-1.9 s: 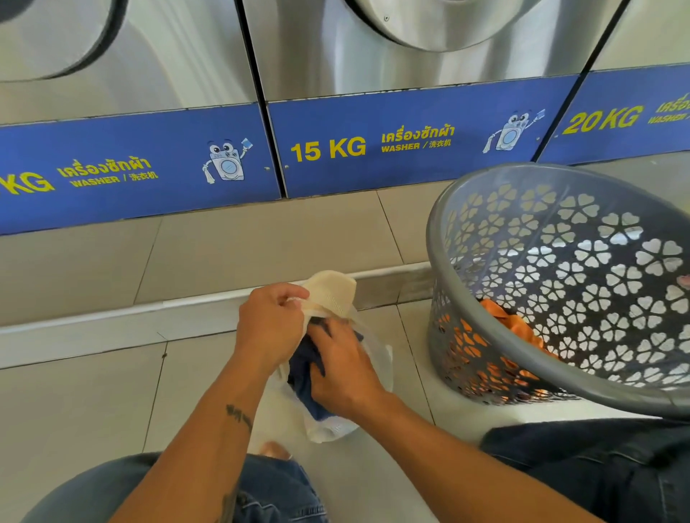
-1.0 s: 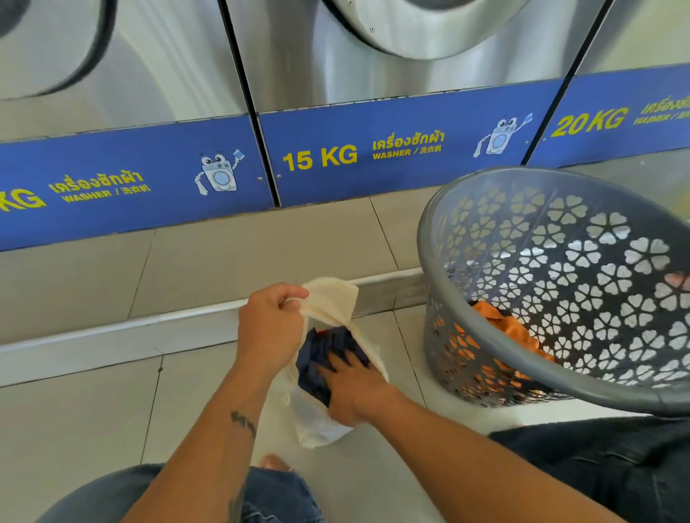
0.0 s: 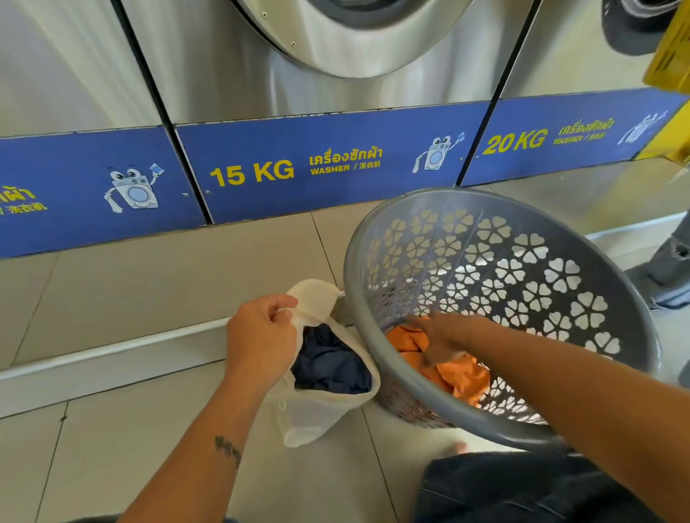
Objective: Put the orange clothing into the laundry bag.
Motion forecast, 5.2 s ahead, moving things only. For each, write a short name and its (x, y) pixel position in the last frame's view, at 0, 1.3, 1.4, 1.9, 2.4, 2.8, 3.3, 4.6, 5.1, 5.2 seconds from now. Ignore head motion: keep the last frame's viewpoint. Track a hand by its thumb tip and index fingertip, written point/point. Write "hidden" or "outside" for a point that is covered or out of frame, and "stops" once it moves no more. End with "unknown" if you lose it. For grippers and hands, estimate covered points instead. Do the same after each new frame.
white mesh laundry bag: (318, 380) (315, 380) (317, 389) (260, 479) outside (176, 522) (196, 495) (215, 471) (188, 491) (196, 486)
orange clothing: (440, 364) (435, 340) (430, 327) (298, 313) (245, 442) (283, 436) (248, 468) (257, 426) (237, 443) (230, 442)
left hand: (279, 306)/(298, 295) (305, 321)/(314, 297) (291, 328)/(305, 310) (193, 386)/(209, 363) (162, 407)/(176, 382) (163, 422)/(187, 394) (161, 403)/(180, 374) (180, 379)/(194, 358) (158, 400)/(177, 372) (166, 405)/(188, 378)
right hand: (423, 368)/(405, 315) (440, 324)/(424, 312) (442, 313)/(429, 296) (312, 344)/(278, 293) (226, 453)/(210, 400) (209, 502)/(200, 456) (224, 439)/(203, 402) (237, 430)/(235, 386) (213, 522)/(227, 439) (207, 491)/(204, 453)

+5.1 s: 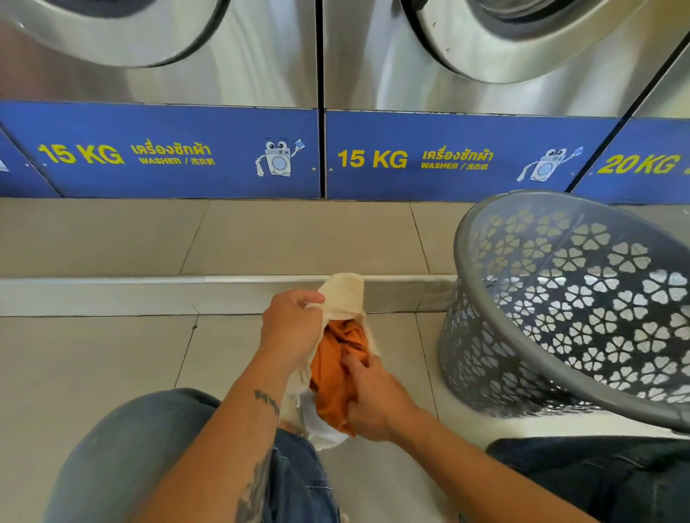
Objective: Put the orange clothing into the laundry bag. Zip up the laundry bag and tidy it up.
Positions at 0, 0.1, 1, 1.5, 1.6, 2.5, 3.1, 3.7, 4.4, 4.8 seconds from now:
white mesh laundry bag: (323, 377) (329, 376) (338, 375) (340, 390) (340, 385) (361, 365) (364, 422) (364, 412) (357, 384) (379, 427)
orange clothing: (336, 372) (333, 368) (332, 348) (339, 369) (339, 369) (339, 369) (339, 369) hidden hidden hidden
left hand: (312, 308)/(325, 291) (316, 312)/(331, 298) (302, 300)/(316, 281) (317, 324)/(315, 327) (327, 317)/(310, 303) (353, 266)/(358, 270) (332, 370)/(334, 370) (339, 351)/(339, 361) unknown
right hand: (331, 411)/(340, 359) (331, 386)/(326, 361) (352, 336)/(336, 318) (359, 329)/(347, 328) (360, 323)/(355, 328) (381, 295)/(386, 304) (367, 360)/(358, 359) (351, 359)/(347, 357) (412, 324)/(402, 322) (389, 350)/(381, 355)

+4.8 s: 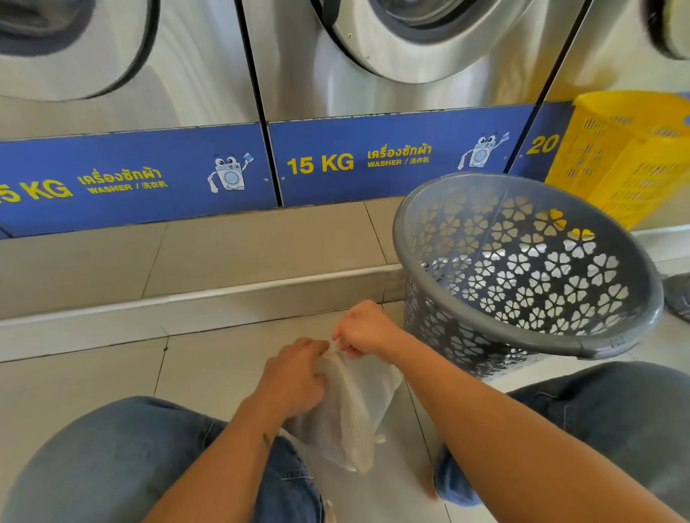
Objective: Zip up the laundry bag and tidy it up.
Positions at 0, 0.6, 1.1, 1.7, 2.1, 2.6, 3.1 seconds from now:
white mesh laundry bag: (343, 408) (320, 379) (316, 391) (340, 395) (364, 411) (354, 408) (315, 322)
left hand: (326, 370)/(333, 342) (281, 332)/(292, 332) (282, 352)/(293, 357) (313, 356)/(321, 360) (345, 381)/(290, 375) (341, 382)/(304, 349) (295, 286)/(256, 256)
right hand: (344, 336)/(339, 341) (385, 362)/(385, 373) (368, 371)/(361, 364) (384, 356)/(372, 357) (359, 369)/(366, 347) (354, 383)/(363, 335) (316, 293)/(321, 247)

